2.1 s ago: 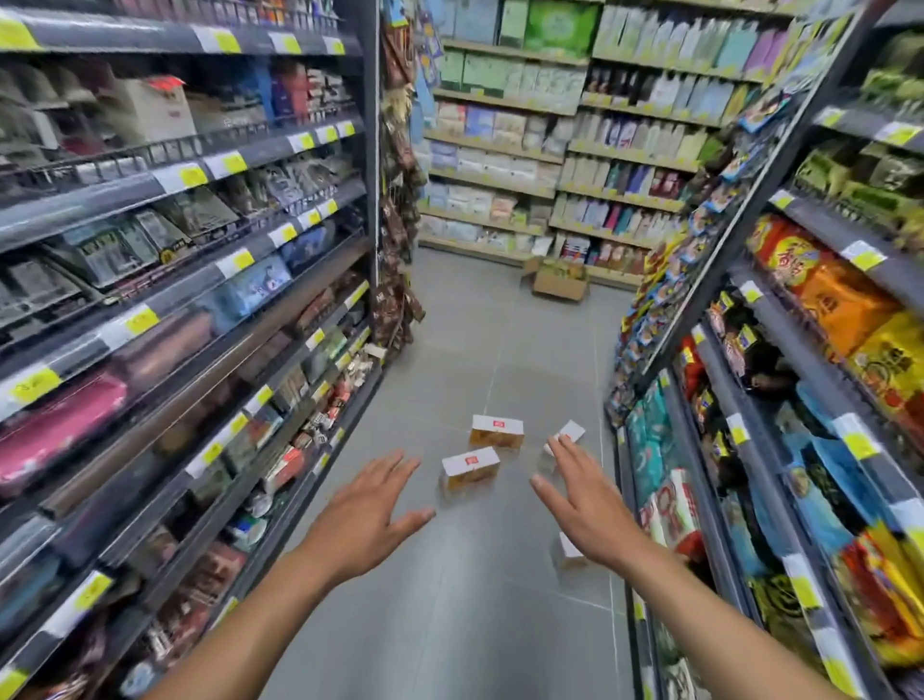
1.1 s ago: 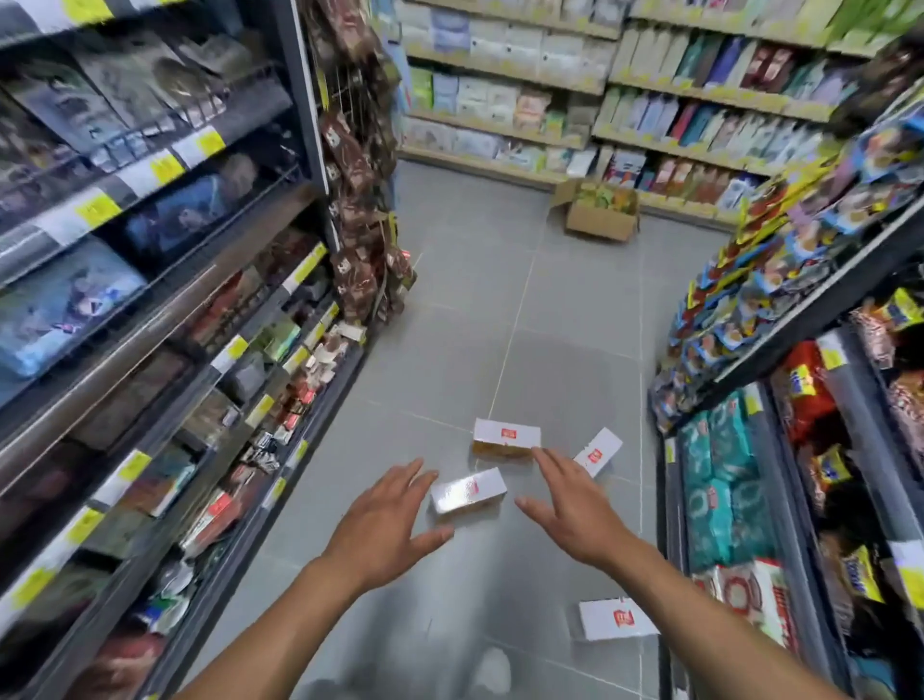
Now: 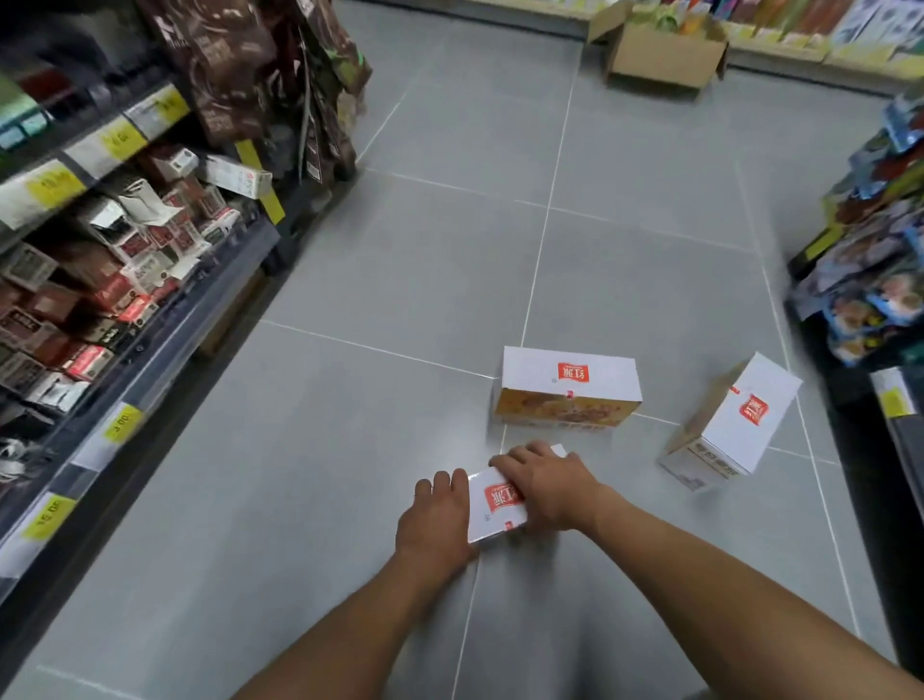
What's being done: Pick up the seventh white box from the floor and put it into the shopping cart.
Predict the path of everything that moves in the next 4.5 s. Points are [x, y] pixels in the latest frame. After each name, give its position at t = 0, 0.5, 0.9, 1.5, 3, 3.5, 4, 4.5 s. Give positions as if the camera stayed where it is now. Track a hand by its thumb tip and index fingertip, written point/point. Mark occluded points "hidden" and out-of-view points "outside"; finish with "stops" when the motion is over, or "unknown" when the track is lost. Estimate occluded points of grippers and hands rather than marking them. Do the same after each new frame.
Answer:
white and yellow snack box with red logo: [504, 499] [545, 442] hidden hidden hidden hidden hidden hidden
left hand: [485, 538]/[462, 475] [473, 510]/[470, 380] unknown
right hand: [510, 516]/[492, 458] [562, 504]/[541, 365] unknown

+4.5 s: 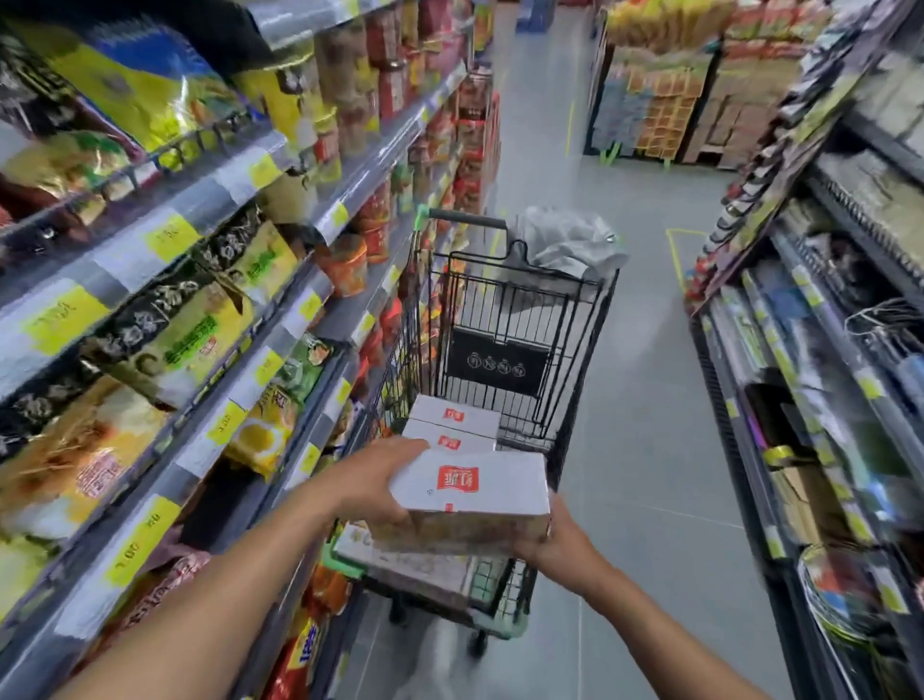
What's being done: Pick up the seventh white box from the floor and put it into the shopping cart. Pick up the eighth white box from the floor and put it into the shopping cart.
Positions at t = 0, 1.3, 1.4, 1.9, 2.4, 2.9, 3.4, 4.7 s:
white and yellow snack box with red logo: [465, 498] [434, 454] stops
left hand: [411, 518]/[431, 442] [421, 428]/[424, 429] [420, 430]/[423, 434] [469, 439]/[472, 410] [636, 532]/[651, 481] unknown
right hand: [498, 549]/[517, 485] [471, 486]/[468, 492] [471, 488]/[470, 497] [510, 448]/[533, 446] [714, 604]/[771, 603] unknown

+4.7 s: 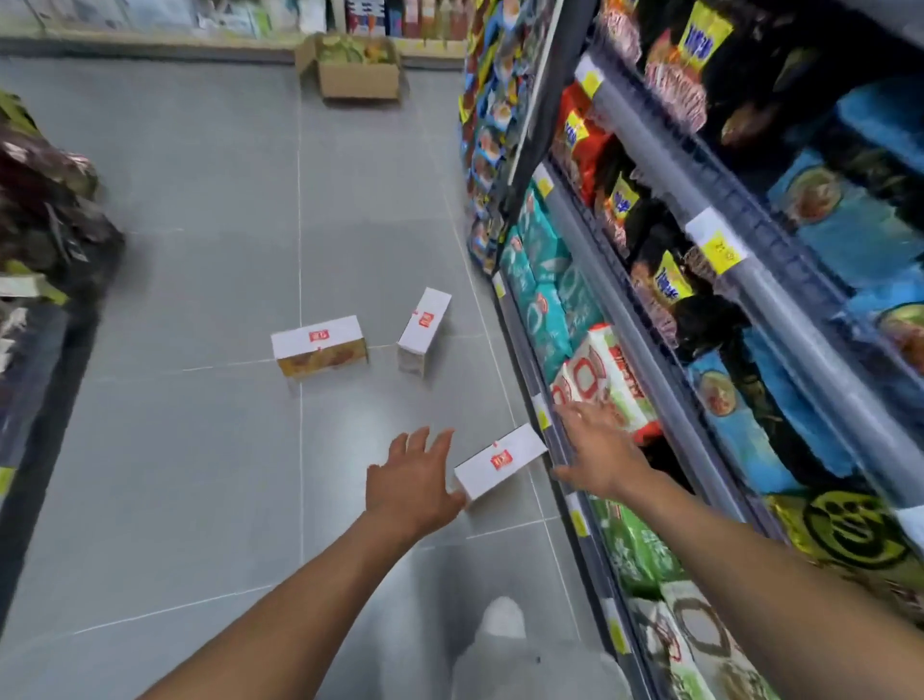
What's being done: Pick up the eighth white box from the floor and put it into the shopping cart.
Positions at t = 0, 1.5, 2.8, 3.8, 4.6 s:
white and yellow snack box with red logo: [500, 462] [492, 421] hidden hidden hidden
left hand: [471, 493]/[448, 424] [467, 460]/[455, 399] unknown
right hand: [554, 470]/[558, 406] [528, 453]/[507, 390] unknown

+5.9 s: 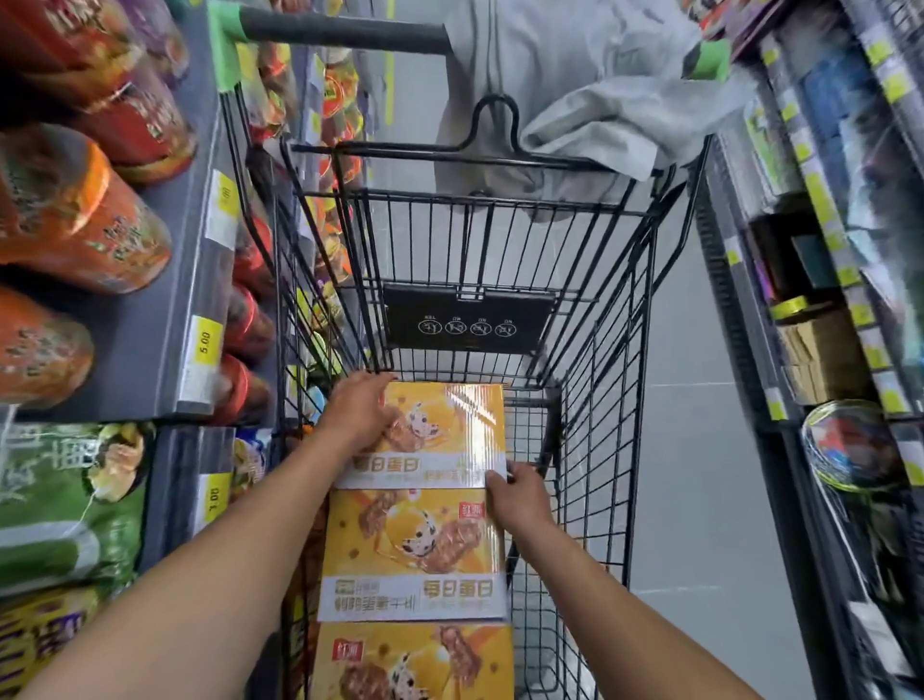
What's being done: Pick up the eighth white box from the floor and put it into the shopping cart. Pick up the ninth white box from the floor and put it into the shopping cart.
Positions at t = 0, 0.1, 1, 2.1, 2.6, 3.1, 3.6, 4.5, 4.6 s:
left hand: [399, 407]/[388, 373] [399, 409]/[389, 374] [676, 540]/[688, 445] unknown
right hand: [488, 470]/[491, 468] [487, 471]/[492, 468] [747, 578]/[789, 521] unknown

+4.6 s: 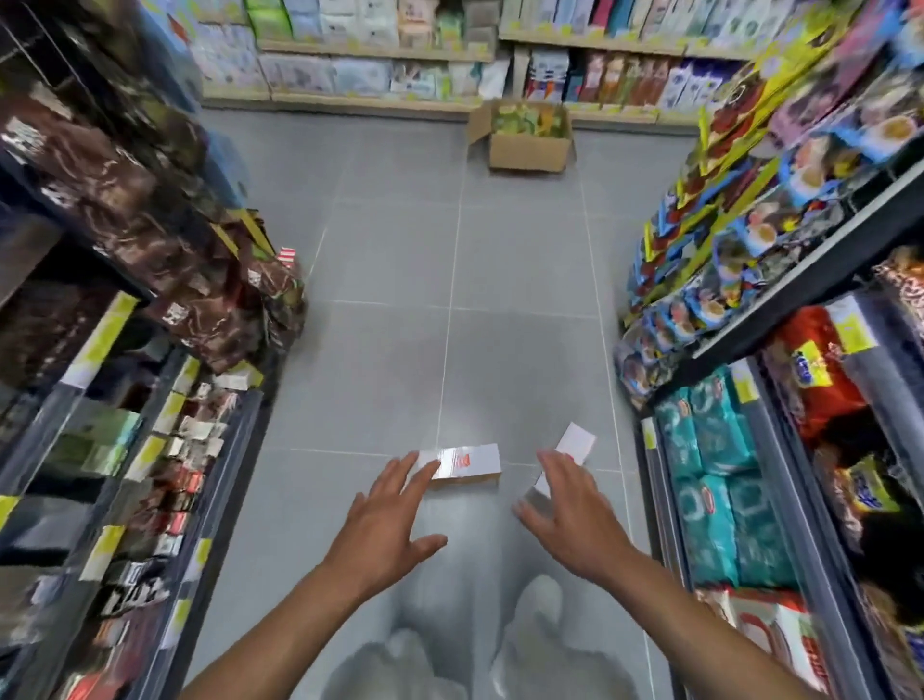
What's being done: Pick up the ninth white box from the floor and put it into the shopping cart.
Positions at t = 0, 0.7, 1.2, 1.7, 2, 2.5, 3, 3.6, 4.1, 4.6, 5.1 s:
white and yellow snack box with red logo: [461, 465] [461, 463] [461, 455] [476, 362] [445, 298] [147, 354] hidden hidden hidden hidden hidden
left hand: [445, 533]/[429, 454] [445, 484]/[441, 441] [446, 473]/[443, 441] [454, 383]/[448, 334] [389, 325]/[392, 260] [71, 431]/[21, 340] unknown
right hand: [514, 500]/[540, 450] [474, 475]/[470, 435] [474, 471]/[471, 437] [491, 386]/[497, 327] [484, 311]/[475, 250] [204, 332]/[109, 261] unknown

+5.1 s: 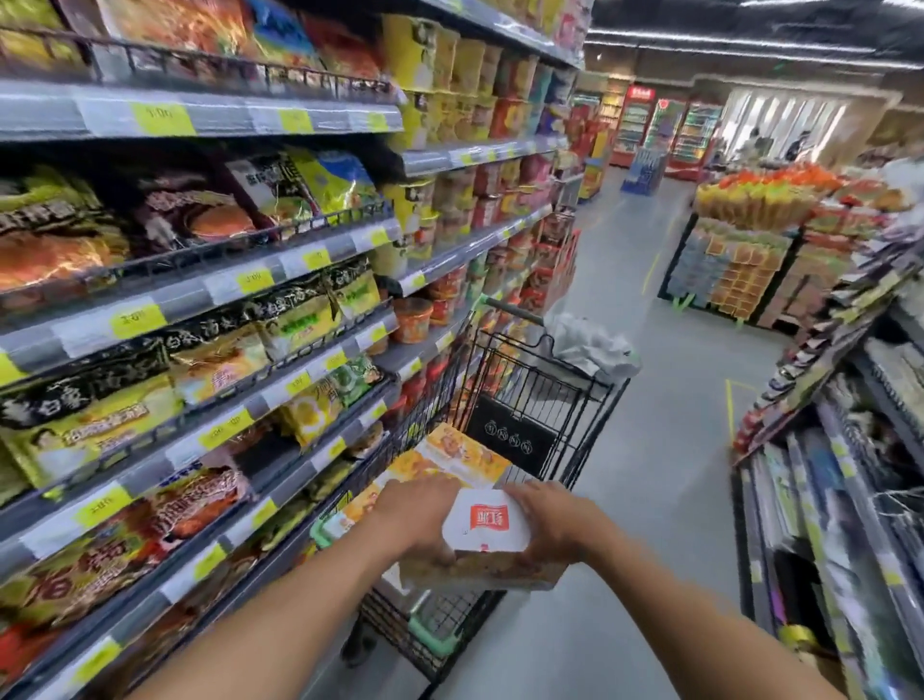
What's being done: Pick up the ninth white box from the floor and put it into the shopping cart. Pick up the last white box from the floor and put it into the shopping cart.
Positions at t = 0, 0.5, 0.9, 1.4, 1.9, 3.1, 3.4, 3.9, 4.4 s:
white and yellow snack box with red logo: [485, 535] [489, 490] [484, 516] [469, 551] [461, 572] [498, 535] hidden hidden hidden
left hand: [453, 556]/[454, 495] [473, 532]/[436, 497] [482, 559]/[437, 526] [488, 611]/[446, 587] [457, 597]/[447, 592] [383, 510]/[358, 508] outside unknown
right hand: [508, 552]/[501, 480] [498, 514]/[461, 465] [501, 535]/[462, 502] [487, 559]/[451, 536] [483, 580]/[445, 561] [403, 478]/[375, 457] [258, 663]/[189, 617] unknown

